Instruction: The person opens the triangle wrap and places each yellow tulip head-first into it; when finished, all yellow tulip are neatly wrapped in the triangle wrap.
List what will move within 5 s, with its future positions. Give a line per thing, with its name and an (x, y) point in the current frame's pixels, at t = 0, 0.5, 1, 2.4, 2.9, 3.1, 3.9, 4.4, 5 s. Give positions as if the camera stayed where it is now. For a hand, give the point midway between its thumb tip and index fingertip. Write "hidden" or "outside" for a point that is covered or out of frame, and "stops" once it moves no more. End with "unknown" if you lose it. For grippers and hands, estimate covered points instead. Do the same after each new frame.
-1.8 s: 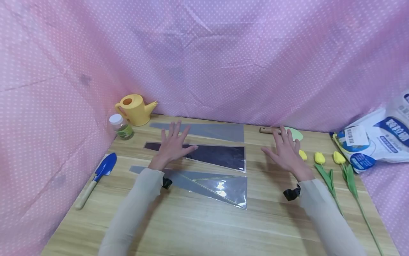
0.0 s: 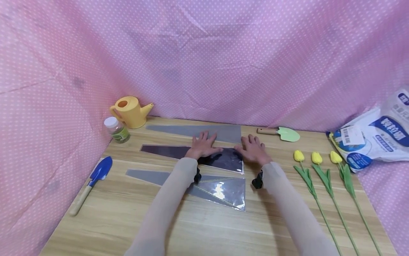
right hand: (238, 142) (236, 140) (233, 137) (239, 135) (235, 129) (235, 128) (235, 125) (233, 126) (230, 127)

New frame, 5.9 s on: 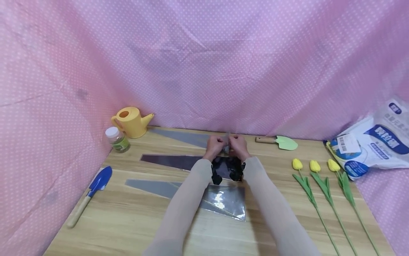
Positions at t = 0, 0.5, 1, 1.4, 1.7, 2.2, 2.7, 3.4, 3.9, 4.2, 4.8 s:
right hand: (228, 140) (229, 138) (231, 138) (235, 141) (235, 141) (235, 141) (242, 137) (284, 153) (311, 180) (319, 193) (325, 210)

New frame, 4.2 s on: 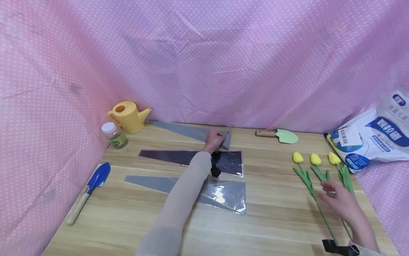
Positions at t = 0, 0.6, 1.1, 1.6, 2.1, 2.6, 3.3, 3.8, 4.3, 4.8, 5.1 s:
yellow tulip with green stem: (314, 195) (314, 195) (314, 195) (313, 198) (313, 201) (313, 204) (313, 190) (309, 179) (302, 164) (305, 151) (302, 146)
right hand: (320, 188) (326, 205) (321, 217) (325, 218) (323, 221) (319, 222) (316, 210) (305, 195) (295, 177) (291, 159) (287, 151)

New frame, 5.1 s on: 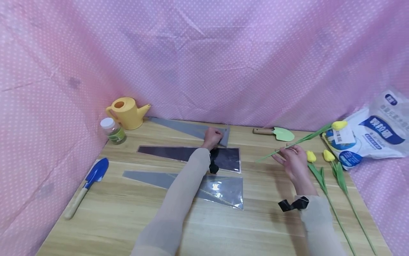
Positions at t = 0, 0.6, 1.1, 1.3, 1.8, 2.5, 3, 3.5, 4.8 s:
yellow tulip with green stem: (299, 142) (294, 134) (288, 130) (289, 127) (284, 126) (274, 125) (270, 124) (269, 123) (271, 126)
right hand: (284, 148) (278, 138) (270, 133) (270, 130) (264, 127) (254, 127) (252, 126) (251, 125) (253, 129)

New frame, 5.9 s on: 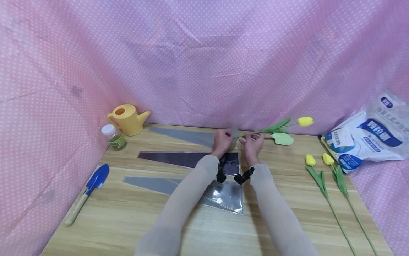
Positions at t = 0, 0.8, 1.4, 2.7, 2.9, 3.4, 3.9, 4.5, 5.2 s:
yellow tulip with green stem: (265, 130) (260, 131) (258, 133) (247, 132) (245, 133) (243, 134) stops

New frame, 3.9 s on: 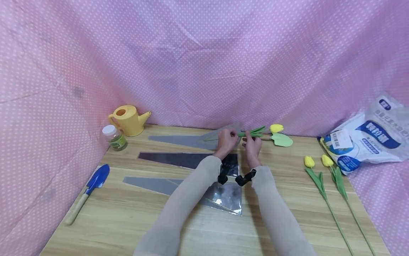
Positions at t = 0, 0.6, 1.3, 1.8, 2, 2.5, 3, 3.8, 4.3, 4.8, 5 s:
yellow tulip with green stem: (240, 134) (241, 135) (239, 136) (237, 136) (236, 136) (236, 136) (233, 136) stops
left hand: (236, 136) (236, 136) (237, 135) (239, 135) (239, 135) (239, 134) (241, 135) (232, 130) (223, 138) stops
right hand: (247, 132) (253, 132) (254, 132) (251, 133) (248, 133) (253, 132) (249, 133) (249, 134) (250, 135) (257, 133) (261, 132)

